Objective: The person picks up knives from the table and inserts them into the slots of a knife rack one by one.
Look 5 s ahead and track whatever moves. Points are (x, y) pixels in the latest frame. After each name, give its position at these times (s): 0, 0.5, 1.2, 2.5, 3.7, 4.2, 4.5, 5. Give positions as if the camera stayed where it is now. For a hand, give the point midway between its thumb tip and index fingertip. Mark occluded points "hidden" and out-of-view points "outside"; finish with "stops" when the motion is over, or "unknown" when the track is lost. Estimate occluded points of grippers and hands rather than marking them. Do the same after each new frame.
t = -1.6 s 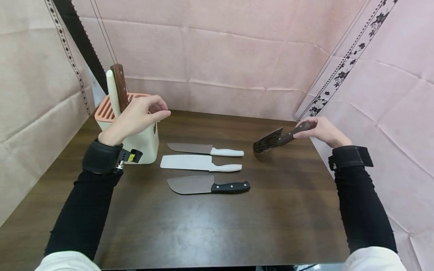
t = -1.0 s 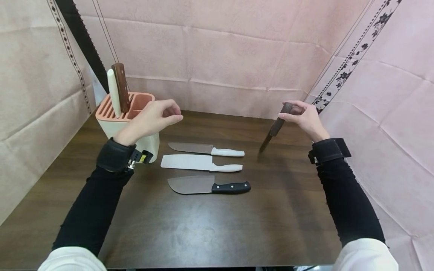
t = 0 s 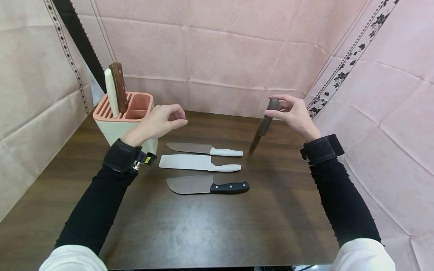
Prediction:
dark cleaver with gray-brown handle: (262, 129) (255, 130) (249, 129) (235, 130) (224, 133) (220, 131) (211, 124) (187, 90)
left hand: (183, 121) (184, 120) (187, 121) (192, 124) (220, 129) (224, 128) (216, 116) (191, 74)
right hand: (266, 105) (258, 106) (252, 103) (237, 106) (225, 108) (224, 105) (231, 104) (233, 109)

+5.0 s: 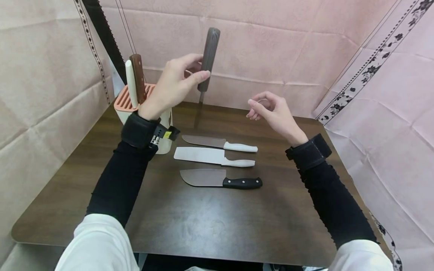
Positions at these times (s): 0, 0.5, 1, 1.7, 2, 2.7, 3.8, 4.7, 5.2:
dark cleaver with gray-brown handle: (203, 83) (184, 65) (156, 53) (115, 47) (106, 43) (115, 53) (127, 67) (131, 56) (131, 56)
left hand: (208, 67) (185, 46) (152, 27) (104, 10) (92, 3) (104, 30) (129, 70) (132, 76) (121, 72)
right hand: (249, 103) (247, 106) (244, 108) (239, 110) (238, 111) (239, 114) (241, 119) (248, 127) (250, 162)

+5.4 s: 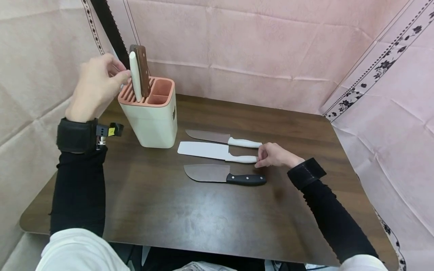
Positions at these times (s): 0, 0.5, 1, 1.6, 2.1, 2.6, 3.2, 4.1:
steel knife with white handle: (227, 139) (227, 141) (231, 140) (260, 121) (266, 118) (258, 117) (248, 115) (235, 114)
left hand: (125, 72) (159, 101) (173, 107) (170, 94) (176, 90) (184, 94) (188, 95) (194, 97)
right hand: (257, 163) (253, 148) (261, 145) (287, 102) (279, 83) (272, 78) (259, 75) (243, 74)

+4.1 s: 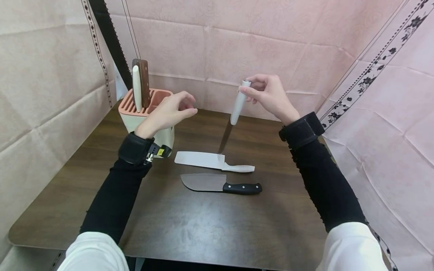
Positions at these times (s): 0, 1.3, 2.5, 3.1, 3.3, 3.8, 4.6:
steel knife with white handle: (233, 123) (226, 123) (218, 124) (208, 113) (201, 103) (181, 77) (142, 43)
left hand: (193, 107) (205, 109) (221, 112) (212, 98) (203, 86) (182, 55) (134, 7)
right hand: (240, 87) (231, 88) (223, 89) (231, 88) (236, 94) (237, 99) (235, 102)

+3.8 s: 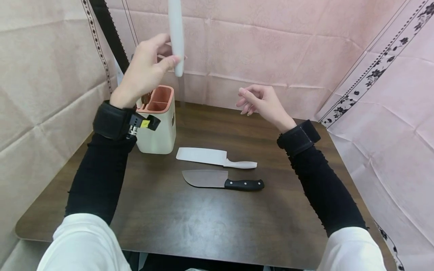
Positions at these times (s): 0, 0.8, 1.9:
steel knife with white handle: (179, 72) (137, 38) (105, 35)
left hand: (179, 49) outside outside

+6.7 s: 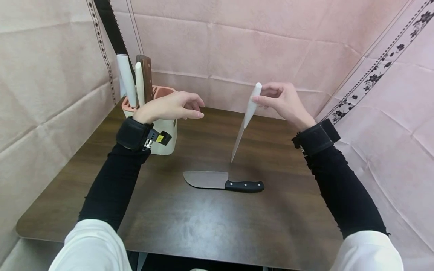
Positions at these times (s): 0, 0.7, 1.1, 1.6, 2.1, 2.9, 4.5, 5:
all-white rectangular knife: (244, 124) (238, 119) (235, 117) (230, 118) (222, 117) (209, 101) hidden hidden
left hand: (200, 112) (205, 115) (209, 116) (210, 116) (215, 114) (211, 93) unknown
right hand: (252, 97) (245, 88) (240, 87) (233, 87) (226, 87) (231, 84) (227, 98) (227, 100)

